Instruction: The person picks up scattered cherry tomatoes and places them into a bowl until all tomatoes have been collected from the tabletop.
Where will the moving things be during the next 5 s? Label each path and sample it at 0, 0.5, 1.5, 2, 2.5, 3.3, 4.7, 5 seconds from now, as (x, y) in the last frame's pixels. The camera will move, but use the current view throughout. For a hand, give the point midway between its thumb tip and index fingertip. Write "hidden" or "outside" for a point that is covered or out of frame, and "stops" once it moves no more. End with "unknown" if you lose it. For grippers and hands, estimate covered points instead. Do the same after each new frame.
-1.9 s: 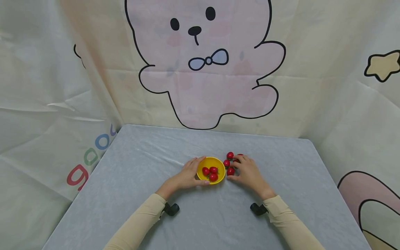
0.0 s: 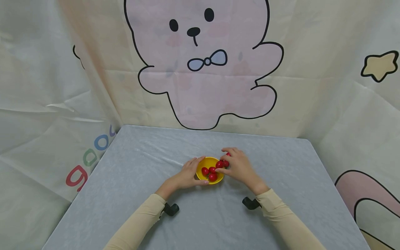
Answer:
red cherry tomato: (219, 165) (216, 165) (210, 170) stops
right hand: (221, 168) (217, 169) (215, 170) (219, 169) (227, 167) (241, 163) (249, 167) (249, 168)

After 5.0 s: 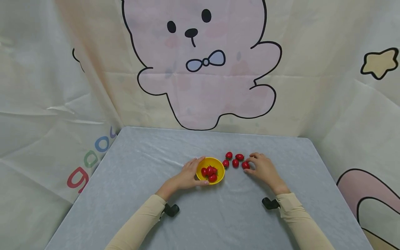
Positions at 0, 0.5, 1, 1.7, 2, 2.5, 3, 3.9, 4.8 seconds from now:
red cherry tomato: (246, 165) (246, 165) (245, 164) (243, 160) (241, 159) (235, 157) (227, 156) (216, 159) (211, 163)
right hand: (249, 168) (248, 168) (248, 167) (246, 163) (244, 161) (238, 160) (229, 159) (218, 161) (216, 163)

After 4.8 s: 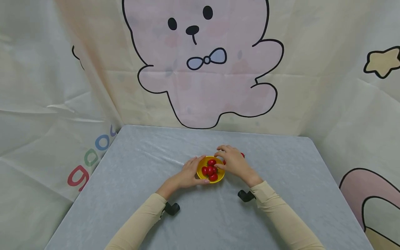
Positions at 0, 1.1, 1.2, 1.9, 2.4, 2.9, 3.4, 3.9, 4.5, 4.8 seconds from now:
right hand: (217, 163) (226, 160) (226, 160) (237, 159) (239, 161) (238, 165) stops

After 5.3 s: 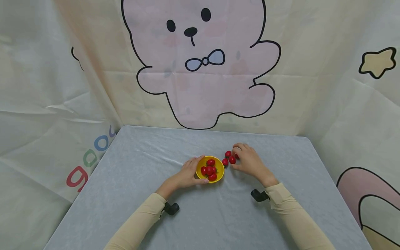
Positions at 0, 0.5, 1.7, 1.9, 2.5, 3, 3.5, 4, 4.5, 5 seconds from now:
red cherry tomato: (233, 160) (229, 160) (219, 162) (218, 167) stops
right hand: (235, 162) (231, 162) (222, 165) (222, 166) (223, 166) (226, 164) stops

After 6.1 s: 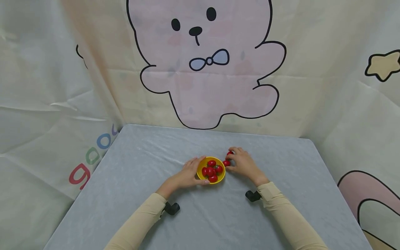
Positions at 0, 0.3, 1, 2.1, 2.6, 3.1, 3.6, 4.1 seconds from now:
red cherry tomato: (227, 163) (227, 163) (228, 158) (219, 157) (211, 160) (207, 161) (204, 164) (204, 164)
right hand: (229, 165) (229, 165) (231, 160) (221, 160) (213, 162) stops

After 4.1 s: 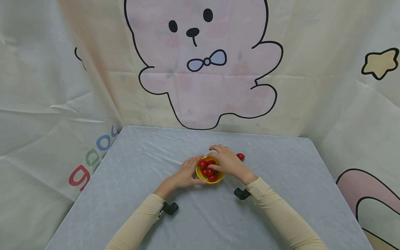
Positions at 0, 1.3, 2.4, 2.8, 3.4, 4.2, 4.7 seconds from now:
right hand: (210, 164) (232, 159) (244, 158) stops

